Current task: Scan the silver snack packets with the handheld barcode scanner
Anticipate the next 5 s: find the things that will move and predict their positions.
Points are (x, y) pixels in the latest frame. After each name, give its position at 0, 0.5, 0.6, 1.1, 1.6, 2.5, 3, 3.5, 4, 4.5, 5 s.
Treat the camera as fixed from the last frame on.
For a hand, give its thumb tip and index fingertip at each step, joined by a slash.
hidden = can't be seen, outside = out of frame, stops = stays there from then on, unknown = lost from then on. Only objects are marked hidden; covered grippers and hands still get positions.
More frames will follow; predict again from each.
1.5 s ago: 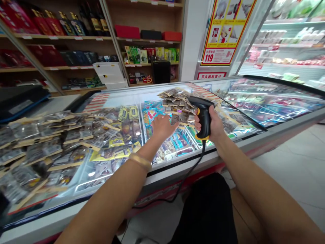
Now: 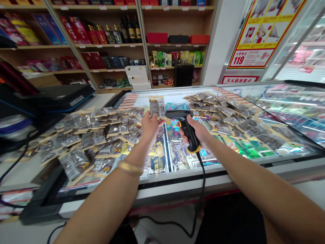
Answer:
black and yellow barcode scanner: (186, 127) (187, 127) (187, 127) (187, 125) (151, 125) (157, 128) (220, 127) (247, 131) (221, 122) (187, 124) (184, 127)
silver snack packet: (157, 108) (157, 110) (157, 109) (155, 108) (102, 111) hidden hidden hidden hidden hidden hidden
silver snack packet: hidden hidden hidden hidden hidden hidden hidden (216, 123) (175, 119) (151, 113) (152, 114)
left hand: (156, 114)/(156, 112) (156, 116)/(156, 113) (155, 116)/(156, 113) (151, 113)/(148, 105) (81, 111)/(89, 104) (111, 116)/(104, 105) (186, 117)/(184, 109) (216, 129)/(211, 117) (177, 121)/(168, 114) (151, 110)/(148, 110) (152, 112)/(148, 113)
right hand: (184, 112)/(178, 125) (184, 113)/(179, 126) (184, 113)/(180, 126) (187, 111)/(179, 124) (152, 108)/(144, 123) (158, 111)/(149, 124) (228, 112)/(211, 124) (262, 117)/(238, 128) (228, 106)/(212, 120) (183, 111)/(178, 123) (181, 117)/(177, 127)

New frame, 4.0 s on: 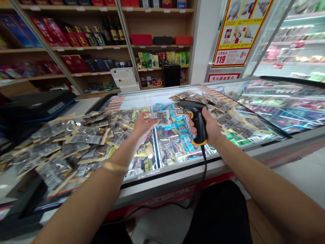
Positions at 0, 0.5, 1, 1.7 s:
black and yellow barcode scanner: (198, 119) (168, 123) (166, 126) (139, 118)
silver snack packet: (159, 119) (135, 115) (137, 116) (85, 108)
left hand: (160, 121)/(153, 115) (135, 112)/(132, 113) (137, 114)/(133, 115) (81, 105)/(84, 106)
right hand: (202, 104)/(191, 117) (163, 111)/(161, 122) (161, 117)/(160, 127) (136, 102)/(130, 117)

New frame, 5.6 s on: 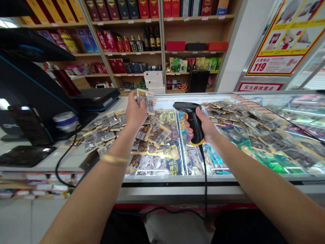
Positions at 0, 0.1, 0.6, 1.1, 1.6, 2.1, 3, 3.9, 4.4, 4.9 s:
black and yellow barcode scanner: (193, 120) (183, 119) (177, 127) (231, 124) (281, 134) (280, 136) (213, 134) (213, 135) (192, 122) (170, 130)
silver snack packet: hidden (135, 101) (137, 112) (138, 111) (138, 111) (138, 111) (138, 111) (138, 111) hidden hidden
silver snack packet: hidden hidden hidden hidden (239, 128) (231, 129) (180, 119) (178, 119) (159, 117) (139, 114)
right hand: (195, 104)/(185, 118) (185, 103)/(176, 117) (178, 111)/(168, 123) (240, 109)/(222, 121) (301, 122)/(268, 129) (296, 124)/(267, 131) (211, 122)/(205, 132) (212, 123)/(205, 134) (193, 107)/(184, 120) (171, 115)/(161, 126)

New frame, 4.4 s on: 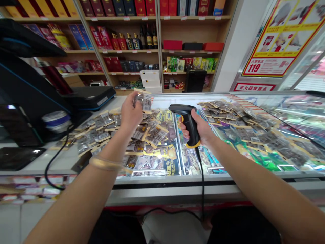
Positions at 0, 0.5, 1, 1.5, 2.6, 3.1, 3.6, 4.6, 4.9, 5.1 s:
black and yellow barcode scanner: (189, 122) (167, 130) (193, 121) (284, 136) (224, 129) (202, 132) (202, 132) (167, 133) (173, 131) (190, 126)
silver snack packet: (156, 116) (136, 114) stops
silver snack packet: hidden hidden hidden (230, 128) (182, 117) (171, 113) (171, 115) (120, 116) stops
right hand: (190, 107)/(181, 120) (168, 115)/(158, 126) (200, 106)/(187, 118) (299, 122)/(271, 131) (231, 114)/(217, 126) (203, 119)/(194, 130) (201, 120)/(193, 131) (168, 118)/(159, 129) (175, 116)/(166, 128) (194, 111)/(183, 124)

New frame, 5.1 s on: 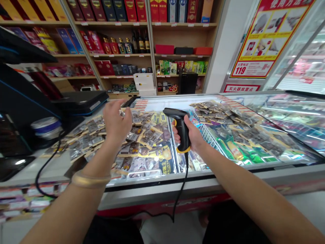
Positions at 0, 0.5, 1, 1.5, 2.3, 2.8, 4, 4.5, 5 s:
black and yellow barcode scanner: (181, 126) (269, 132) (315, 134) (290, 128) (232, 127) (222, 125) (202, 130) (202, 129) (168, 123)
bunch of silver snack packets: hidden (250, 133) (269, 138) (258, 140) (207, 130) (200, 130) hidden hidden hidden
silver snack packet: hidden hidden hidden hidden (196, 128) (183, 127) (171, 115) (149, 112) (124, 109)
left hand: (128, 109)/(128, 101) (220, 130)/(219, 125) (274, 152)/(272, 136) (273, 162)/(268, 141) (204, 137)/(197, 120) (184, 128)/(179, 131) (168, 117)/(171, 119) unknown
right hand: (185, 112)/(175, 124) (281, 119)/(258, 128) outside/(301, 131) (298, 113)/(280, 124) (238, 114)/(227, 125) (228, 113)/(215, 123) (201, 117)/(194, 128) (202, 116)/(195, 127) (168, 109)/(160, 121)

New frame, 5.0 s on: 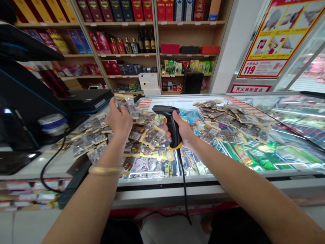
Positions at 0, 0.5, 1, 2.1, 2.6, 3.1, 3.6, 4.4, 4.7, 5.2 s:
black and yellow barcode scanner: (172, 123) (168, 131) (173, 127) (215, 128) (211, 132) (211, 133) (212, 133) (176, 124) (168, 129) (171, 130)
silver snack packet: (127, 107) (138, 117) (142, 116) (142, 116) (142, 116) (142, 116) (142, 116) hidden hidden hidden
silver snack packet: hidden hidden hidden (178, 119) (179, 119) (179, 119) (180, 119) (132, 104) (129, 112) hidden
left hand: (124, 107)/(116, 98) (135, 116)/(130, 111) (141, 115)/(134, 107) (181, 120)/(179, 119) (180, 118)/(179, 122) (180, 118)/(180, 122) (180, 118)/(179, 122) (136, 108)/(131, 102) (139, 115)/(132, 110) (142, 114)/(130, 106)
right hand: (173, 108)/(164, 121) (170, 115)/(160, 127) (175, 112)/(164, 123) (218, 115)/(207, 126) (214, 121)/(204, 132) (212, 122)/(205, 134) (212, 122)/(205, 133) (180, 109)/(169, 119) (171, 113)/(160, 124) (173, 116)/(164, 128)

